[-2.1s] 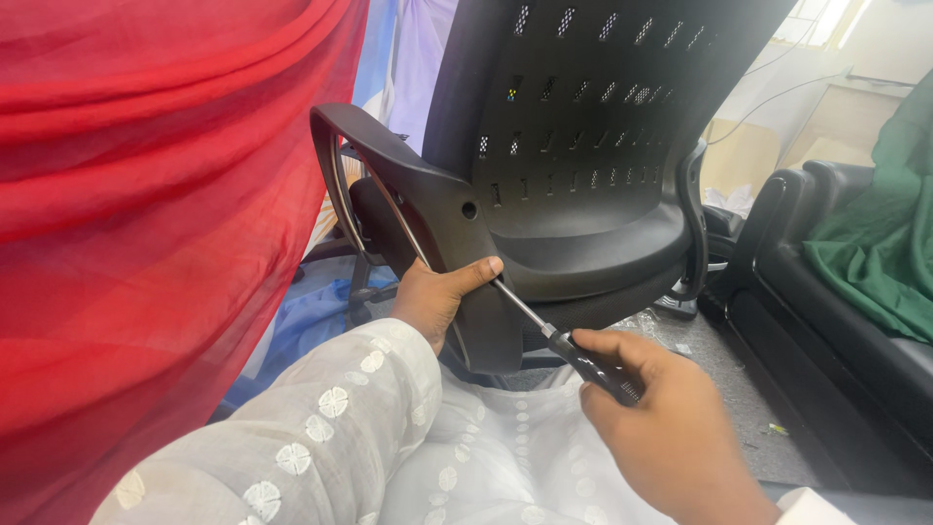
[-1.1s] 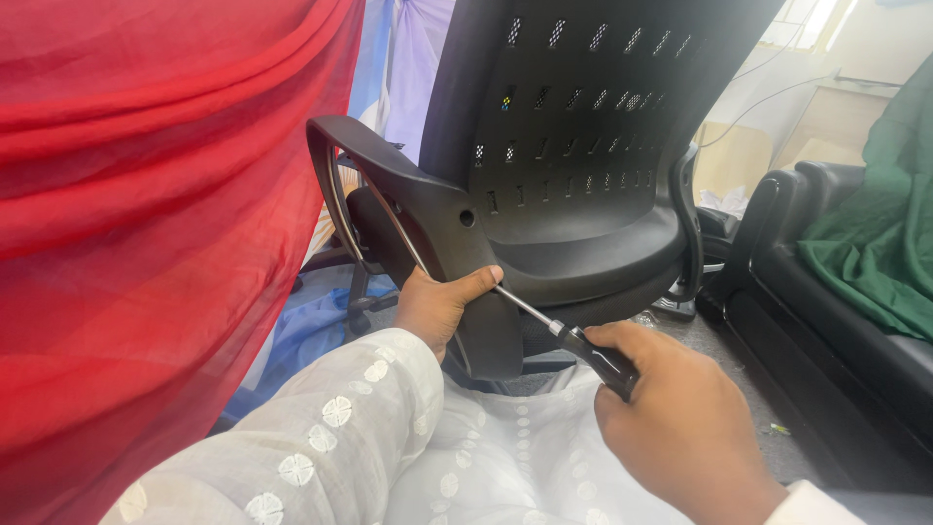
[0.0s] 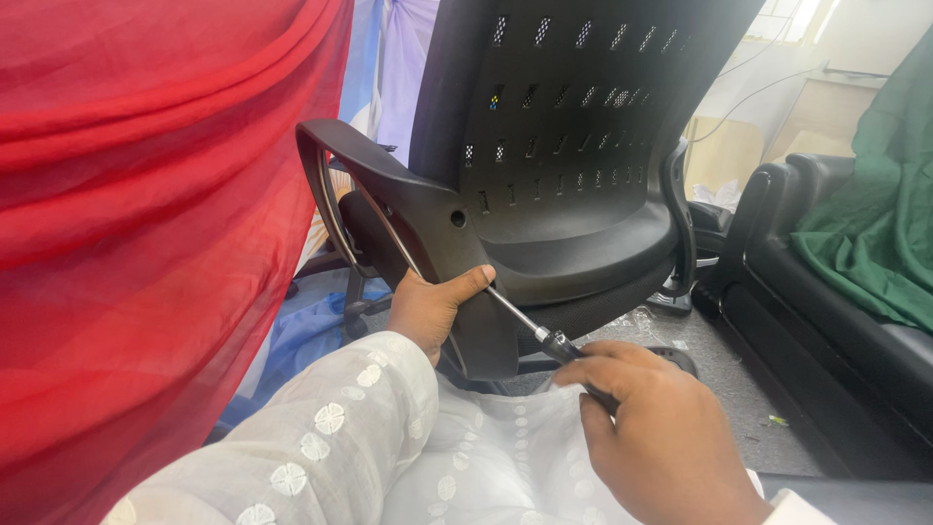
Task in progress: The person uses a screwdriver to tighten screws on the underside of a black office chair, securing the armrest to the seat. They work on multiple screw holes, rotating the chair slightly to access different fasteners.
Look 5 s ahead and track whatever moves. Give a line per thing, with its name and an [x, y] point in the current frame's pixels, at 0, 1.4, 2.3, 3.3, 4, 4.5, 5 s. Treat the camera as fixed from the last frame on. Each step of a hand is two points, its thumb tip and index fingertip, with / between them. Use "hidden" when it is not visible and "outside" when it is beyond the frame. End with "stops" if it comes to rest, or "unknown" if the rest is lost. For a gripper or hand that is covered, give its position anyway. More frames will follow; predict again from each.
left hand: [486, 273]/[467, 264] [483, 272]/[464, 262] [487, 272]/[469, 262] [485, 272]/[463, 262] [468, 257]/[461, 260] stops
right hand: [583, 398]/[560, 374] [594, 418]/[588, 365] [599, 380]/[582, 346] [640, 352]/[586, 366] [595, 410]/[591, 352] [643, 355]/[585, 378] [582, 396]/[573, 333]

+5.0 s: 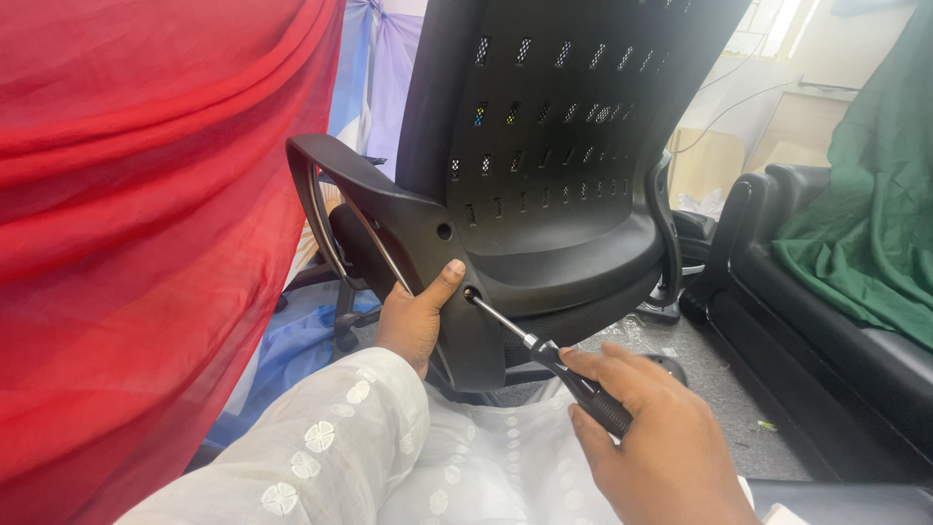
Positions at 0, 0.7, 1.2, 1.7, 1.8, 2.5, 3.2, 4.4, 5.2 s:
black-handled screwdriver: [555, 362] [567, 349] [554, 356] [553, 357] [551, 356] [566, 338] [556, 338] [558, 345] [561, 337]
right hand: [569, 400]/[559, 339] [628, 346]/[575, 370] [595, 425]/[591, 379] [593, 390]/[596, 381] [588, 369]/[580, 375] [603, 381]/[631, 300] [600, 388]/[591, 336] [591, 379]/[603, 339] [600, 379]/[615, 351]

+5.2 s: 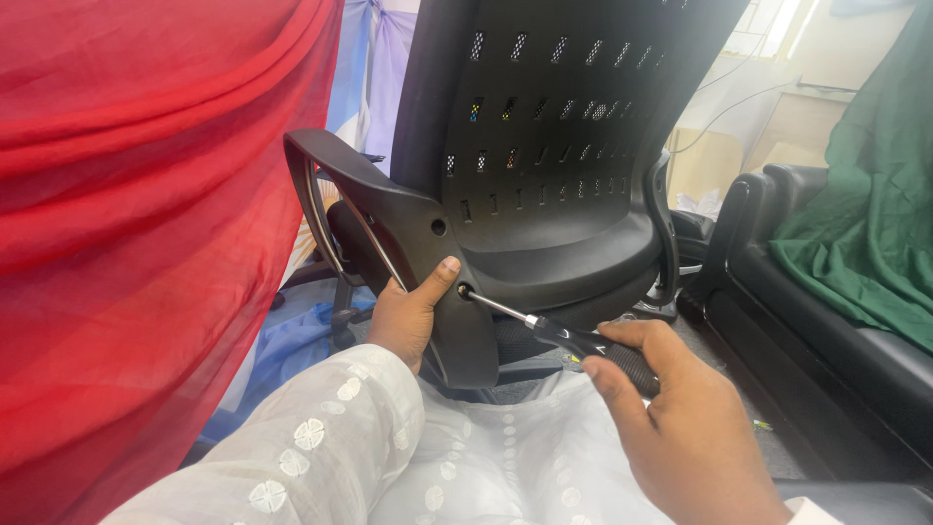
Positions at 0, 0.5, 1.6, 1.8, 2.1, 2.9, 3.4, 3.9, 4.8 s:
right hand: [599, 376]/[614, 348] [579, 383]/[585, 318] [588, 378]/[619, 294] [592, 383]/[606, 329] [587, 380]/[591, 348] [601, 340]/[606, 320] [583, 369]/[572, 329] [575, 383]/[589, 300] [572, 386]/[568, 349]

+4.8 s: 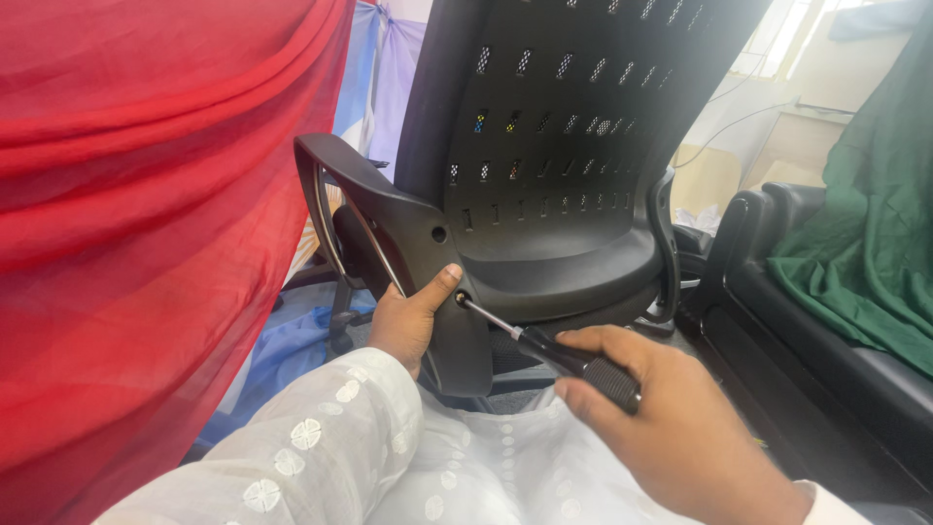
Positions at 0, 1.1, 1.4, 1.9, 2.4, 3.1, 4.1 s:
right hand: [574, 399]/[570, 361] [601, 352]/[567, 353] [592, 416]/[562, 344] [590, 386]/[585, 352] [599, 334]/[567, 349] [569, 426]/[547, 359] [610, 385]/[553, 334]

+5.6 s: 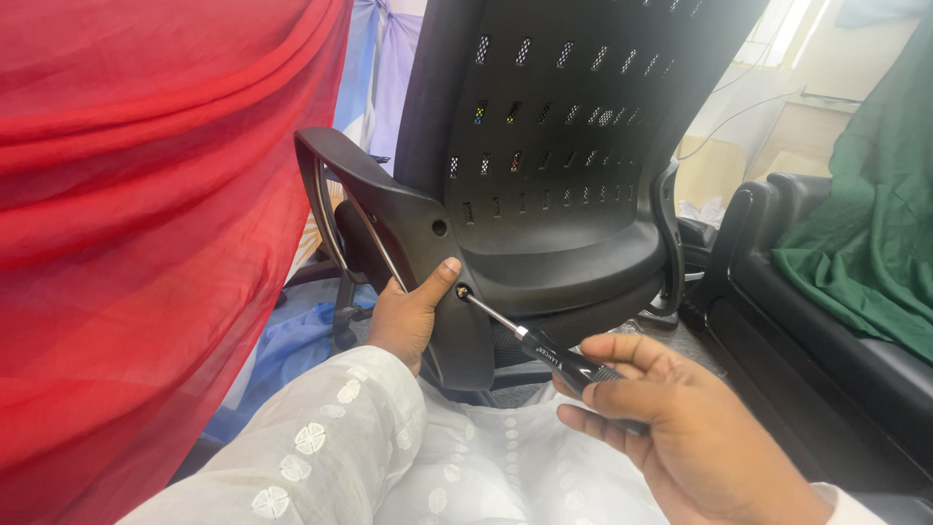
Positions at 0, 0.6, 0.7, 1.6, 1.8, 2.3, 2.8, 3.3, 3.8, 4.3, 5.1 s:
right hand: [587, 391]/[573, 353] [587, 345]/[557, 346] [578, 350]/[558, 343] [621, 336]/[597, 341] [604, 335]/[584, 340] [583, 412]/[569, 418] [592, 392]/[564, 346] [617, 345]/[579, 355] [580, 406]/[519, 351] [576, 386]/[561, 336] [628, 412]/[567, 389]

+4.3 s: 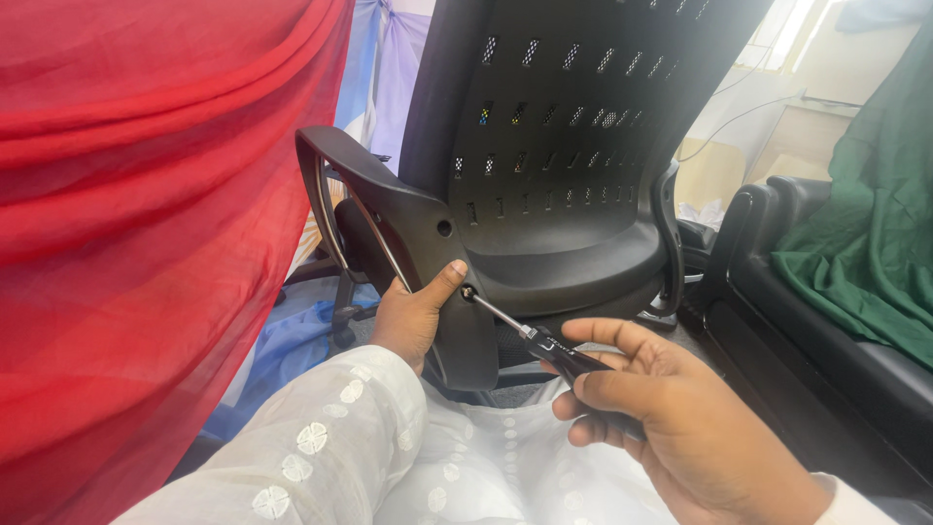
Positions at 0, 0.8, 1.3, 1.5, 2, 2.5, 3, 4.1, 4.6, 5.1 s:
right hand: [576, 384]/[561, 334] [626, 411]/[565, 388] [603, 364]/[573, 355] [608, 364]/[580, 358] [613, 352]/[576, 377] [604, 386]/[552, 343] [617, 344]/[585, 361] [593, 357]/[569, 362] [571, 390]/[564, 359] [585, 372]/[568, 355]

